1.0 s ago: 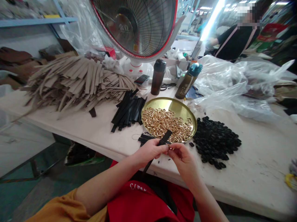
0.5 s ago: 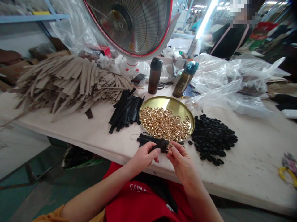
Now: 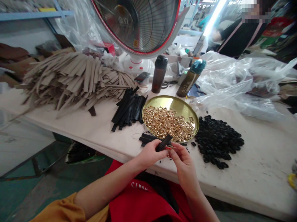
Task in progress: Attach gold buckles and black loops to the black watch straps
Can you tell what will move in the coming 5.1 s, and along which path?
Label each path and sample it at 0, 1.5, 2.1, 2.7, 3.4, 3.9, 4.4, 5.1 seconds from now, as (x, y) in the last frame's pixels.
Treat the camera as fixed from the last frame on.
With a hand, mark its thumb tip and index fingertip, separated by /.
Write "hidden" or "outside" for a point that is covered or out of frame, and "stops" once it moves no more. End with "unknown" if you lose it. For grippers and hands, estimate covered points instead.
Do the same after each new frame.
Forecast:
black watch strap: (161, 146) (161, 156) (165, 153) (163, 155) (163, 154) (167, 156) (165, 153) (161, 145)
gold buckle: (170, 147) hidden hidden (171, 151) (174, 148) (168, 155) hidden hidden
left hand: (168, 153)/(166, 150) (167, 158)/(166, 153) (171, 157)/(172, 155) (168, 156)/(169, 160) (169, 157)/(169, 158) (168, 158)/(165, 162) (168, 156)/(161, 157) (161, 144)/(161, 147)
right hand: (171, 151)/(171, 145) (168, 157)/(165, 147) (172, 157)/(170, 154) (176, 149)/(170, 146) (176, 147)/(174, 146) (174, 157)/(172, 163) (170, 157)/(166, 159) (193, 147)/(193, 148)

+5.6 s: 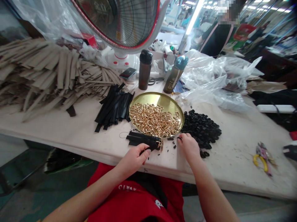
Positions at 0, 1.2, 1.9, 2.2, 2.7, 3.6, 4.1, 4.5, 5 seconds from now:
black watch strap: (148, 149) (151, 146) (154, 152) (153, 155) (154, 153) (148, 163) (145, 160) (149, 157) (149, 163)
small black strap loop: (179, 138) (158, 144) (159, 151) (158, 154) (157, 153) (156, 166) (150, 161) (151, 158) (150, 163)
left hand: (150, 152)/(151, 154) (154, 148)/(156, 152) (154, 155)/(156, 161) (153, 157)/(155, 161) (154, 155)/(154, 158) (153, 165)/(151, 163) (148, 166)/(148, 163) (151, 161)/(151, 157) (148, 167)/(150, 164)
right hand: (179, 139)/(178, 139) (161, 147)/(158, 140) (163, 151)/(161, 149) (161, 154)/(161, 154) (159, 153)/(158, 153) (157, 163)/(154, 165) (153, 156)/(154, 154) (154, 156)/(154, 157) (152, 164)/(154, 162)

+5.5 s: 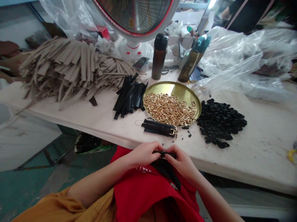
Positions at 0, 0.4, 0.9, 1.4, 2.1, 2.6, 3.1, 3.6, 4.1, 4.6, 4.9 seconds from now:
black watch strap: (161, 153) (161, 157) (161, 152) (160, 155) (160, 155) (160, 156) (160, 158) (164, 160) (161, 160) (163, 161) (161, 161)
left hand: (160, 156)/(165, 153) (161, 157)/(157, 164) (164, 156)/(161, 155) (160, 159)/(162, 161) (162, 159)/(159, 160) (159, 160)/(160, 163) (160, 163)/(159, 164) (162, 161)/(158, 169) (163, 164)/(161, 166) (164, 161)/(157, 167) (161, 167)/(159, 167)
right hand: (166, 155)/(166, 155) (165, 159)/(165, 161) (166, 152)/(167, 151) (167, 155)/(169, 160) (165, 156)/(167, 160) (166, 158)/(169, 161) (166, 158)/(168, 162) (167, 162)/(169, 166) (168, 158)/(169, 161) (167, 164)/(167, 167) (167, 161)/(168, 166)

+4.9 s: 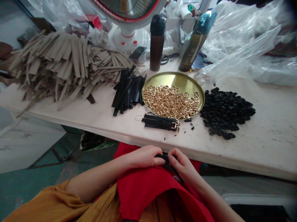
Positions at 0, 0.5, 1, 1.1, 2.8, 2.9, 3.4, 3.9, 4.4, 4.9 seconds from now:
black watch strap: (162, 156) (164, 156) (165, 151) (165, 145) hidden hidden hidden hidden hidden hidden
black watch strap: hidden hidden hidden hidden hidden (118, 86) (153, 104) (176, 126) (167, 134) (167, 135)
small black strap loop: hidden hidden hidden hidden hidden hidden hidden (213, 111) (182, 126) (171, 133)
left hand: (162, 162)/(161, 162) (164, 163)/(161, 166) (165, 156)/(159, 161) (166, 150)/(160, 157) (121, 89)/(119, 89) (123, 88)/(122, 88) (153, 103)/(153, 105) (181, 127)/(181, 129) (170, 135)/(173, 139) (167, 136)/(168, 141)
right hand: (169, 156)/(170, 160) (168, 160)/(170, 164) (169, 153)/(165, 153) (169, 145)/(165, 144) (168, 133)/(170, 125) (169, 131)/(171, 124) (212, 111)/(212, 109) (213, 112)/(213, 114) (183, 125)/(182, 123) (172, 131)/(171, 131)

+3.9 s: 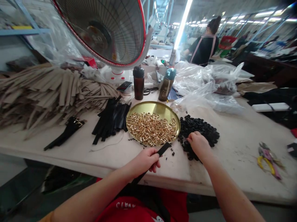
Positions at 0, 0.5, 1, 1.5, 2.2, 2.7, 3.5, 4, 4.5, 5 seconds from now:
black watch strap: (155, 156) (148, 166) (149, 166) (150, 158) (138, 149) (138, 160) (141, 164) (141, 165) (146, 169) (147, 165)
small black strap loop: (188, 138) (161, 155) (153, 164) (151, 157) hidden hidden hidden hidden hidden hidden
gold buckle: hidden hidden hidden hidden (156, 140) (148, 157) (148, 158) (142, 168) (145, 173) (146, 166)
left hand: (160, 157)/(160, 160) (150, 167)/(153, 171) (148, 167)/(150, 174) (146, 162)/(151, 153) (141, 151)/(142, 153) (140, 163)/(141, 167) (143, 167)/(146, 165) (142, 169)/(141, 174) (145, 174)/(143, 183) (146, 168)/(144, 177)
right hand: (189, 139)/(189, 141) (162, 155)/(161, 152) (153, 162)/(153, 160) (151, 158)/(151, 158) (154, 141)/(155, 144) (147, 161)/(148, 154) (150, 157)/(148, 156) (145, 166)/(145, 169) (148, 170)/(150, 174) (149, 165)/(150, 170)

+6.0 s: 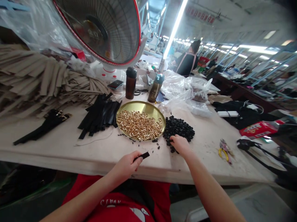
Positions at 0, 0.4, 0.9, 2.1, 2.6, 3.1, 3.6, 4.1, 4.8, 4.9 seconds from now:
black watch strap: (140, 157) (145, 153) (146, 174) (144, 148) (141, 151) (137, 159) (138, 170) (137, 168) stops
gold buckle: hidden hidden hidden hidden (152, 149) (148, 159) (149, 170) (149, 167) stops
small black strap loop: (171, 140) (160, 143) (153, 170) (147, 149) (144, 151) (138, 160) (139, 170) (138, 167) stops
left hand: (142, 158)/(143, 162) (145, 156)/(145, 160) (148, 178)/(147, 181) (145, 148)/(143, 149) (141, 154)/(143, 152) (135, 161)/(137, 160) (136, 171)/(139, 171) (135, 170)/(133, 178) (135, 164)/(130, 173) (135, 166)/(130, 175)
right hand: (172, 143)/(171, 142) (161, 143)/(164, 146) (156, 172)/(155, 165) (149, 146)/(146, 148) (147, 147)/(151, 149) (141, 156)/(142, 159) (141, 167)/(142, 170) (142, 164)/(141, 163) (142, 162)/(143, 164) (142, 164)/(142, 166)

